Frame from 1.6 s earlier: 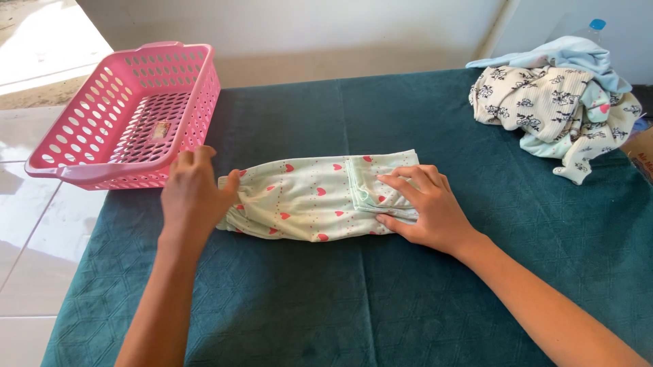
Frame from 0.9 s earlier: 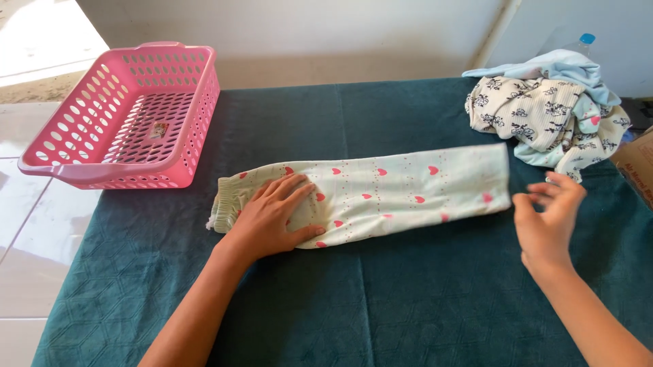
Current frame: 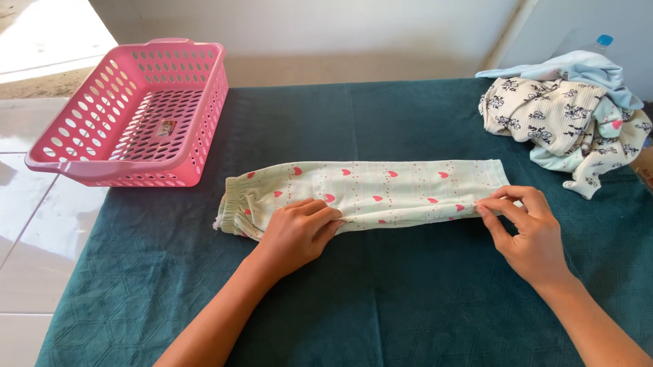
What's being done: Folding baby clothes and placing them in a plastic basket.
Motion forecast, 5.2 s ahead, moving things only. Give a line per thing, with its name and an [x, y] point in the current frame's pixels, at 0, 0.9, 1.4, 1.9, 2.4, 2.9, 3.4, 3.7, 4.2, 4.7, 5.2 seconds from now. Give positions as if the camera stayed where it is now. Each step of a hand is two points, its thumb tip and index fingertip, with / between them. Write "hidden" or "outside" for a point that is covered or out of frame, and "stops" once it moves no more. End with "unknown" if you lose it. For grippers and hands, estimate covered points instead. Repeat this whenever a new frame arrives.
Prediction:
left hand: [341, 225]/[337, 222] [352, 248]/[349, 241] [357, 250]/[364, 239] [341, 228]/[347, 218] [359, 198]/[373, 176] [372, 198]/[373, 169] [378, 202]/[373, 170] [377, 201]/[373, 170] [384, 203]/[371, 169] [379, 206]/[366, 169] [361, 209]/[336, 165]
right hand: [478, 216]/[480, 208] [466, 232]/[466, 219] [470, 233]/[467, 213] [474, 230]/[475, 224] [407, 196]/[402, 178] [390, 201]/[384, 167] [386, 204]/[383, 168] [382, 207]/[382, 168] [380, 217]/[382, 170] stops

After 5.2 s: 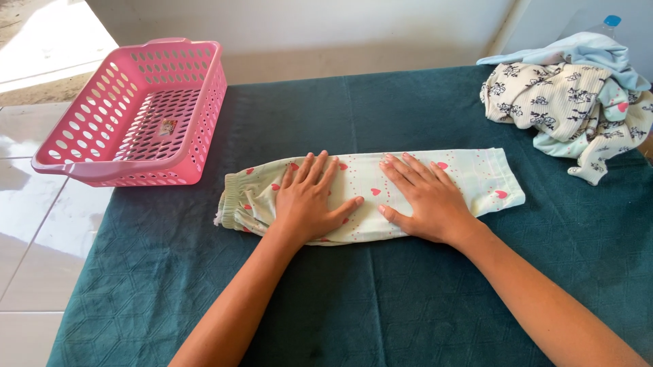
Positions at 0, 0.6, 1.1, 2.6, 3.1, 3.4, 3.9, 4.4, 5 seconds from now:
left hand: [361, 203]/[335, 159] [337, 200]/[297, 155] [322, 193]/[275, 155] [319, 201]/[273, 158] [318, 199]/[272, 157] [315, 197]/[274, 158] [307, 197]/[283, 169] [293, 195]/[272, 165] [293, 196]/[270, 165]
right hand: [381, 211]/[384, 164] [381, 211]/[385, 165] [382, 211]/[386, 164] [435, 195]/[457, 151] [464, 192]/[488, 148] [464, 203]/[490, 151] [467, 197]/[492, 149] [500, 173]/[524, 175] [491, 187]/[510, 174]

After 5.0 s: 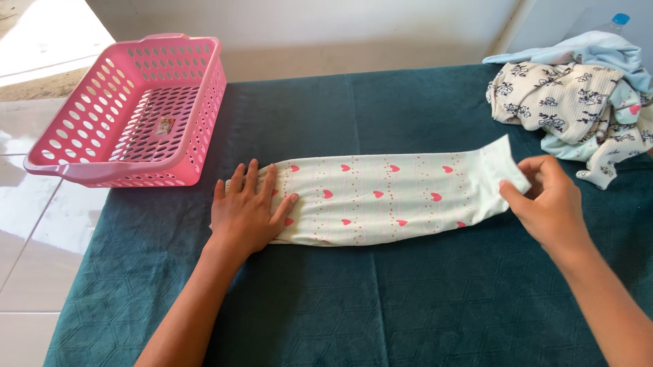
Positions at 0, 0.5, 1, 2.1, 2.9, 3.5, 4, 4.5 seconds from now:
mint baby pants with pink hearts: [369, 199] [337, 200] [336, 199] [332, 201] [325, 201] [324, 203] [308, 214] [364, 205]
left hand: [294, 197]/[271, 165] [293, 196]/[271, 164] [293, 196]/[270, 164] [294, 196]/[271, 164] [292, 196]/[269, 165] [247, 198]/[224, 192] [224, 221]/[217, 205] [322, 129]/[291, 112]
right hand: [496, 189]/[516, 176] [420, 227]/[421, 196] [429, 209]/[429, 199] [428, 189]/[439, 191] [385, 208]/[388, 159] [402, 248]/[396, 208] [414, 228]/[396, 211] [449, 205]/[439, 190]

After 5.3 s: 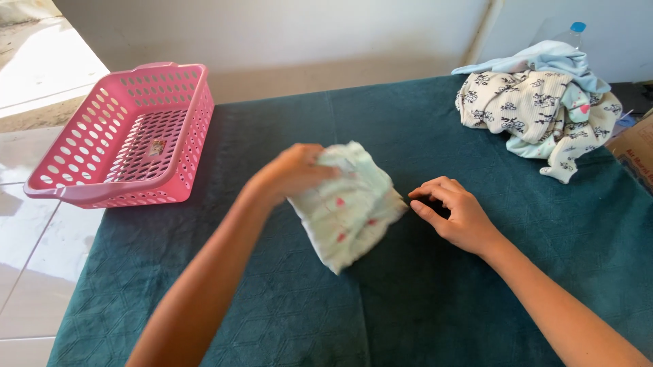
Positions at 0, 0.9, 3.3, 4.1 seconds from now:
mint baby pants with pink hearts: [345, 207] [133, 159] stops
cream baby pants with black floral print: [512, 102] [512, 102] [561, 221] [318, 293]
light blue baby garment: [551, 58] [551, 58] [551, 58] [410, 129]
left hand: [335, 170]/[327, 162] [187, 173]/[163, 170] [442, 311]/[459, 228] [317, 276]/[329, 273]
right hand: [413, 206]/[412, 198] [415, 206]/[412, 199] [579, 62]/[559, 77] [404, 148]/[420, 133]

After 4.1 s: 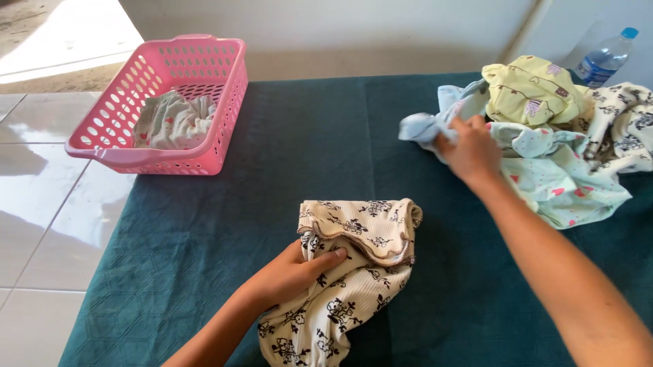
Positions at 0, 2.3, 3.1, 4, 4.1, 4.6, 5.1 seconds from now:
cream baby pants with black floral print: [342, 270] hidden [395, 47] [428, 145] [392, 164] [393, 144] [394, 118]
light blue baby garment: [441, 120] [516, 105] stops
right hand: [433, 139]/[450, 126] [433, 164]/[475, 117] [548, 82]/[552, 59] [512, 167]/[512, 152] [549, 136]/[553, 128] unknown

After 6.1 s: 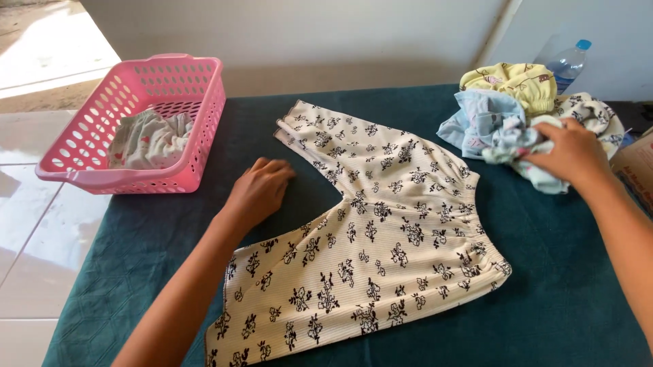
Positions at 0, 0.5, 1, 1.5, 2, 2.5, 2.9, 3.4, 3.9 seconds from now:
mint baby top with pink hearts: [533, 153] [536, 113] [542, 122] stops
left hand: [285, 184]/[292, 175] [295, 159]/[301, 152] [273, 156]/[268, 152] [255, 144]/[241, 141] [257, 246]/[239, 247] [235, 225]/[229, 226] [268, 149]/[254, 152] [257, 145]/[248, 146] [280, 179]/[261, 174]
right hand: [517, 160]/[536, 129] [481, 158]/[495, 121] [447, 164]/[460, 159] [457, 155]/[468, 150] [467, 317]/[465, 276] [469, 310]/[463, 296] [482, 197]/[503, 184] [475, 169]/[494, 163] [467, 187]/[484, 166]

